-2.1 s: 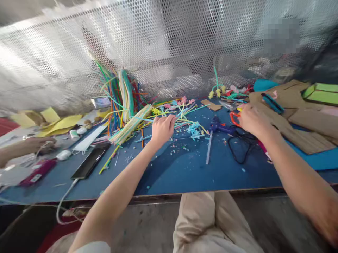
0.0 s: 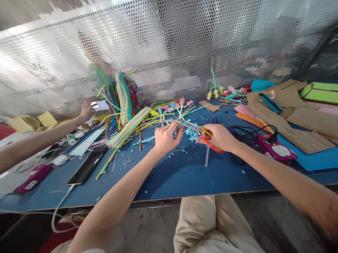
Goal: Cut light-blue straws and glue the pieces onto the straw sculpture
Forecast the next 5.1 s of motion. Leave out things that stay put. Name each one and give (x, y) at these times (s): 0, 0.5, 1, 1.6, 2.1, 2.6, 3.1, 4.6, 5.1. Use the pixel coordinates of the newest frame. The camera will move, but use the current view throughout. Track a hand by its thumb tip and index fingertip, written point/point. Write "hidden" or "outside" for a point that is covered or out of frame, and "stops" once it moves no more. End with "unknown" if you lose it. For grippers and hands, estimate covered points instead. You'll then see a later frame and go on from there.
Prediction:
scissors with red and yellow handles: (203, 134) (203, 134) (202, 135) (200, 136) (199, 137) (201, 134) (202, 133) (226, 118) (232, 121)
left hand: (182, 129)/(181, 127) (181, 128)/(180, 128) (181, 130)/(181, 132) (182, 130)/(182, 131) (182, 131)/(182, 132) (181, 131)/(182, 132) (181, 129)/(182, 130) (151, 116)/(146, 113) (152, 114)/(146, 113)
right hand: (197, 140)/(210, 137) (197, 141)/(208, 138) (196, 144)/(205, 138) (194, 144)/(204, 140) (195, 144)/(204, 140) (202, 140)/(205, 137) (203, 137)/(208, 137) (219, 121)/(228, 117) (229, 123)/(235, 122)

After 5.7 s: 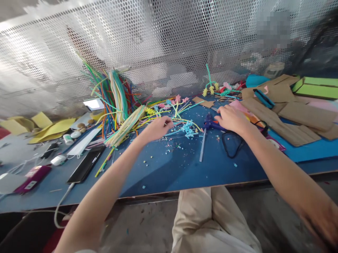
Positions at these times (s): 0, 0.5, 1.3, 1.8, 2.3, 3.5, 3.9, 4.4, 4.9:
dark blue hot glue gun: (212, 124) (209, 117) (198, 129) (198, 128) (198, 131) (208, 121) stops
left hand: (172, 124)/(171, 126) (191, 134)/(190, 136) (190, 134)/(190, 135) (190, 135)/(192, 137) (193, 137)/(193, 137) (181, 127)/(184, 127) (182, 127)/(184, 129) stops
right hand: (219, 118)/(220, 113) (213, 123)/(214, 117) (194, 135)/(200, 134) (197, 135)/(200, 134) (201, 134)/(198, 133) (204, 121)/(206, 132) (203, 120)/(208, 132) stops

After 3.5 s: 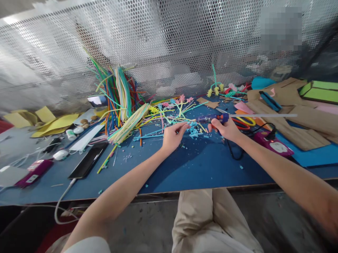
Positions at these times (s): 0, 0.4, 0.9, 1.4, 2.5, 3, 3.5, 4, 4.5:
dark blue hot glue gun: (218, 119) (218, 118) (218, 118) (217, 118) (217, 119) (219, 115) (224, 121) stops
left hand: (187, 125)/(189, 126) (188, 126)/(189, 128) (188, 126)/(189, 128) (188, 126)/(189, 129) (189, 127)/(190, 130) (187, 125)/(188, 128) (188, 124)/(188, 126) (191, 127)/(192, 130) (195, 129)/(195, 133)
right hand: (210, 120)/(211, 132) (210, 119)/(214, 132) (209, 119)/(214, 132) (211, 119)/(215, 131) (210, 119)/(217, 131) (213, 119)/(222, 119) (210, 121)/(209, 122) (198, 129)/(194, 129) (197, 129)/(195, 129)

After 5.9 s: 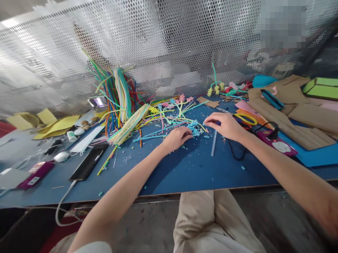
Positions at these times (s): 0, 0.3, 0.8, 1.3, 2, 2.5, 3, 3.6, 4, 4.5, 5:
right hand: (207, 124)/(205, 126) (206, 127)/(203, 128) (207, 128)/(204, 123) (205, 130)/(202, 126) (205, 130)/(202, 124) (204, 130)/(203, 122) (205, 129)/(204, 122) (204, 129)/(204, 123) (204, 130)/(203, 123) (204, 130)/(202, 123) (202, 131)/(201, 131)

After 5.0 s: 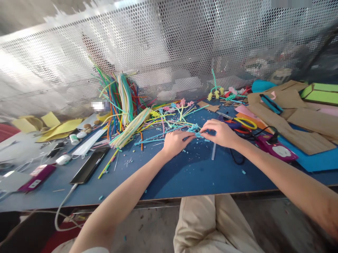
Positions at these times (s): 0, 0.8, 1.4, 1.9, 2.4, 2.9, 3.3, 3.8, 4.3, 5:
light-blue branched straw sculpture: (198, 134) (199, 134) (199, 133) (199, 135) (198, 132) (196, 131) (200, 151) stops
left hand: (194, 137)/(194, 136) (194, 137)/(194, 135) (193, 135)/(193, 134) (195, 137)/(195, 136) (193, 135)/(192, 134) (192, 133)/(191, 132) (196, 147)/(197, 147) (200, 142)/(200, 137) (200, 140)/(200, 139) (197, 138)/(198, 139)
right hand: (203, 135)/(201, 135) (205, 129)/(206, 131) (206, 128)/(206, 129) (203, 134)/(204, 135) (211, 121)/(211, 122) (209, 125)/(209, 127) (206, 130)/(206, 131) (203, 138)/(205, 138) (203, 137)/(205, 136) (202, 137)/(201, 133)

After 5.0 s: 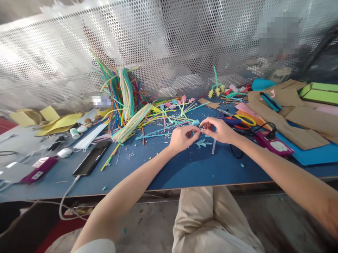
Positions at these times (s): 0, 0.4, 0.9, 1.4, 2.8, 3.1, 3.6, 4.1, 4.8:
left hand: (198, 133)/(199, 134) (197, 132)/(198, 132) (201, 133)/(199, 134) (201, 135)/(199, 136) (199, 137)/(200, 140) (205, 141)/(204, 138) (203, 140)/(205, 140) (202, 139)/(203, 139) (202, 137)/(202, 138)
right hand: (203, 132)/(201, 128) (203, 131)/(201, 128) (203, 132)/(201, 128) (202, 134)/(200, 130) (208, 140)/(206, 138) (206, 139)/(204, 138) (205, 139)/(204, 138) (204, 139)/(204, 138) (203, 136)/(204, 136)

